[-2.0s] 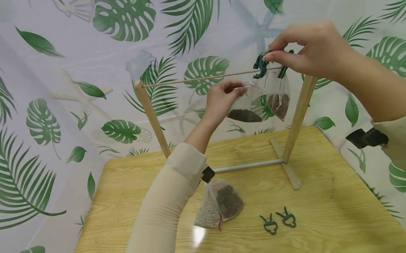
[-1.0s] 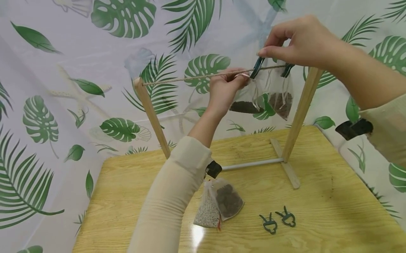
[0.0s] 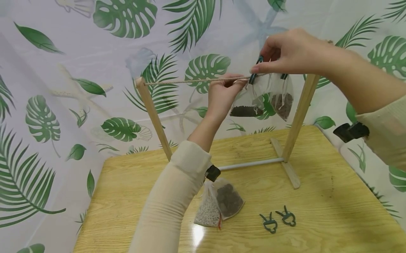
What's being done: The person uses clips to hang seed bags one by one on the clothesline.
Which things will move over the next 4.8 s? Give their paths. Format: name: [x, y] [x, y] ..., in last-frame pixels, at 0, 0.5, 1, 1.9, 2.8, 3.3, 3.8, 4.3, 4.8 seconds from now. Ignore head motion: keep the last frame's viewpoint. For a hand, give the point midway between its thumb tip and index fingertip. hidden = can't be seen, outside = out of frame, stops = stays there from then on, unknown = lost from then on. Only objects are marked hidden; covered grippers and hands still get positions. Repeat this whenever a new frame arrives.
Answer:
left hand: [249, 82] [242, 93] [238, 112] [229, 161] [217, 187] [217, 188] [216, 187] [220, 175] [225, 176]
right hand: [261, 72] [262, 67] [260, 82] [263, 152] [267, 189] [268, 202] [266, 214] [266, 214] [261, 210]

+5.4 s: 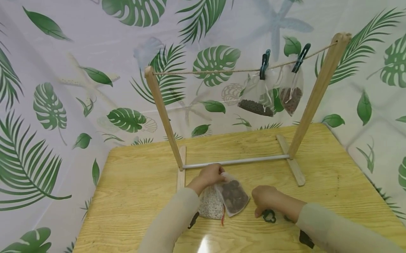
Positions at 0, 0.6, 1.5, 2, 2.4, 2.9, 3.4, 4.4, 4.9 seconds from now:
mesh bag of large brown seeds with red drawstring: [234, 195] [237, 194] [239, 196] [240, 197] [239, 193] [236, 179] [229, 166] [228, 138] [229, 121]
dark green clip: [269, 215] [270, 207] [260, 187] [260, 181] [263, 174] [265, 161] [263, 149] [251, 117] [246, 93]
left hand: [230, 172] [237, 171] [238, 179] [243, 180] [243, 176] [242, 165] [238, 150] [231, 118] [229, 99]
right hand: [261, 205] [262, 199] [258, 186] [258, 180] [261, 173] [263, 161] [261, 150] [252, 123] [247, 98]

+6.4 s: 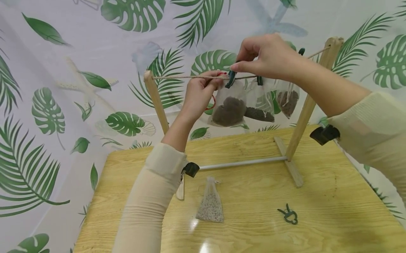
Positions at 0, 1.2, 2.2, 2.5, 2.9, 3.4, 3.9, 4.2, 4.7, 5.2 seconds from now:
left hand: [229, 80] [217, 94] [215, 128] [219, 143] [217, 156] [214, 173] [213, 180] stops
right hand: [240, 73] [239, 84] [243, 129] [246, 143] [251, 159] [259, 175] [270, 188] [277, 195] [282, 199] [281, 204]

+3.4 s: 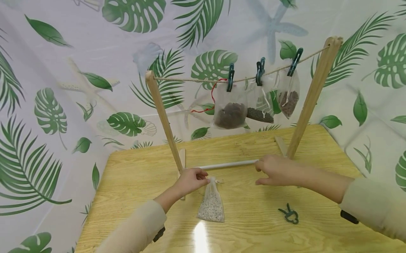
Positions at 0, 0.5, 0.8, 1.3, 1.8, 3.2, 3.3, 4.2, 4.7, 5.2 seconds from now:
mesh bag of pale seeds: [211, 204] [211, 204] [211, 204] [212, 203] [211, 203] [210, 204] [210, 204] [211, 204] [209, 194] [205, 181]
dark green clip: [289, 214] [289, 214] [289, 214] [289, 214] [290, 215] [281, 202] [279, 199] [261, 176] [260, 161] [259, 152]
left hand: [215, 173] [214, 180] [214, 180] [216, 181] [217, 180] [217, 183] [218, 184] [218, 189] [214, 182] [210, 169]
right hand: [259, 175] [270, 188] [278, 195] [282, 199] [282, 204] [273, 192] [271, 191] [260, 177] [259, 162] [259, 152]

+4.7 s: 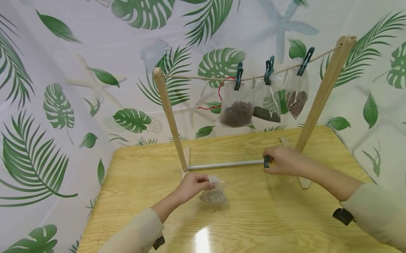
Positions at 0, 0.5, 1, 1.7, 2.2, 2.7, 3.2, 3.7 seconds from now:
mesh bag of pale seeds: [214, 193] [210, 179] [207, 165] [199, 130] [199, 111] [196, 108] [199, 107] [201, 109]
dark green clip: [267, 162] [266, 151] [254, 134] [237, 105] [216, 76] [205, 65] [201, 79] [204, 78]
left hand: [219, 181] [215, 168] [214, 152] [204, 110] [202, 91] [200, 86] [202, 84] [203, 88]
right hand: [265, 163] [265, 152] [254, 139] [239, 112] [224, 77] [215, 67] [211, 78] [211, 80]

